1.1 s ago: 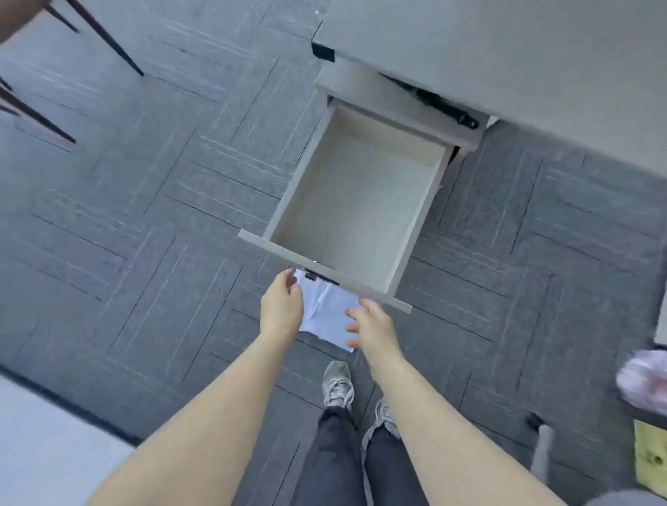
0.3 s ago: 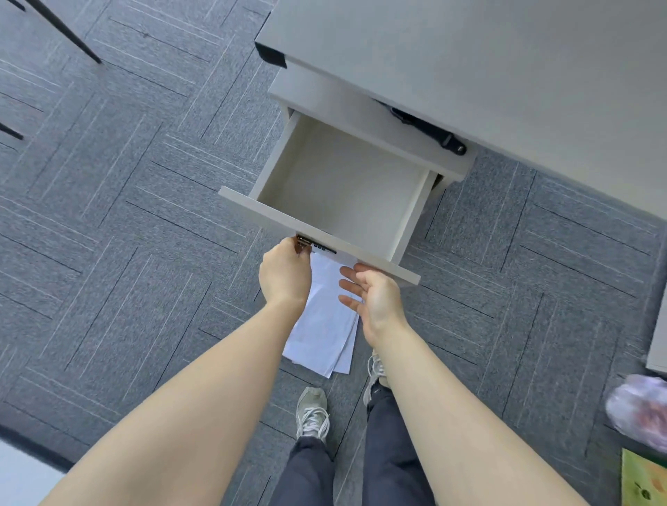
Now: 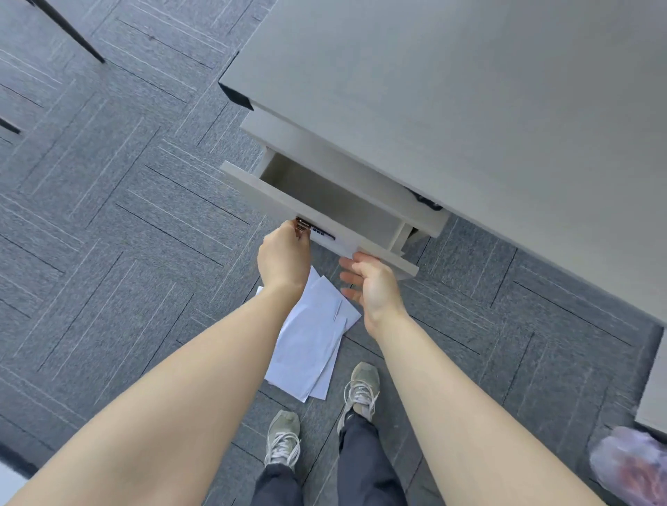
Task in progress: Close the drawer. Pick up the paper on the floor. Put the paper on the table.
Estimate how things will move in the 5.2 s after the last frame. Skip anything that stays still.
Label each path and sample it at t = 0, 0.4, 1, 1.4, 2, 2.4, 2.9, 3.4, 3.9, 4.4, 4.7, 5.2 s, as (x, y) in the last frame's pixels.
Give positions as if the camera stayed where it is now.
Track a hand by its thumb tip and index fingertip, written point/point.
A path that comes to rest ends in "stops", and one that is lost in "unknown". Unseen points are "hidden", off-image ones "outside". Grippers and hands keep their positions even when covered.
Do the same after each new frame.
light grey drawer with lock: (321, 217) (345, 192) (344, 195) (328, 200) (328, 200) (328, 200) (328, 200) (328, 200) (328, 200) hidden hidden hidden
stack of white paper sheets: (310, 334) (310, 334) (310, 334) (310, 334) (310, 334) (299, 330) (296, 329) (265, 193) outside outside outside outside
left hand: (302, 228)/(297, 234) (324, 192)/(317, 198) (324, 190)/(323, 207) (269, 272)/(266, 276) (252, 328)/(246, 335) (269, 317)/(259, 315) (267, 329)/(272, 321) (154, 252)/(152, 237) unknown
right hand: (356, 266)/(350, 254) (372, 227)/(370, 217) (372, 233)/(371, 220) (355, 272)/(354, 262) (319, 357)/(326, 360) (317, 339)/(326, 342) (309, 336)/(310, 332) (273, 256)/(264, 264) unknown

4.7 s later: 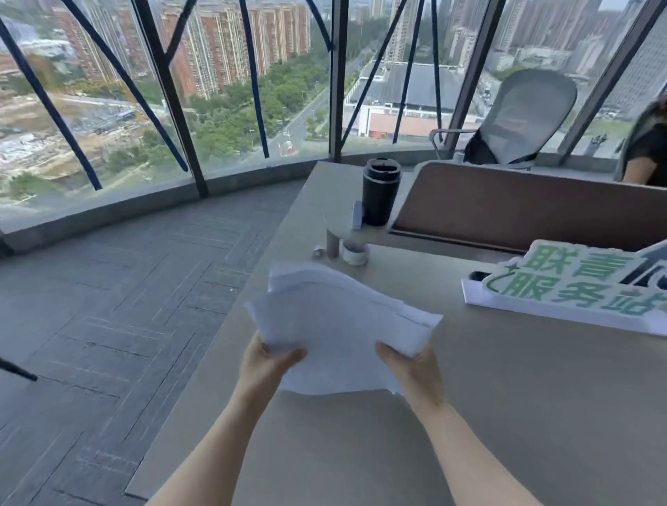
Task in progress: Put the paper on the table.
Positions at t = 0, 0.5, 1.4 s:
stack of white paper sheets: (339, 332) (343, 317) (278, 325)
left hand: (307, 353)/(293, 330) (324, 344)/(319, 335) (233, 342)/(228, 337)
right hand: (378, 346)/(375, 334) (371, 335)/(372, 325) (294, 343)/(310, 341)

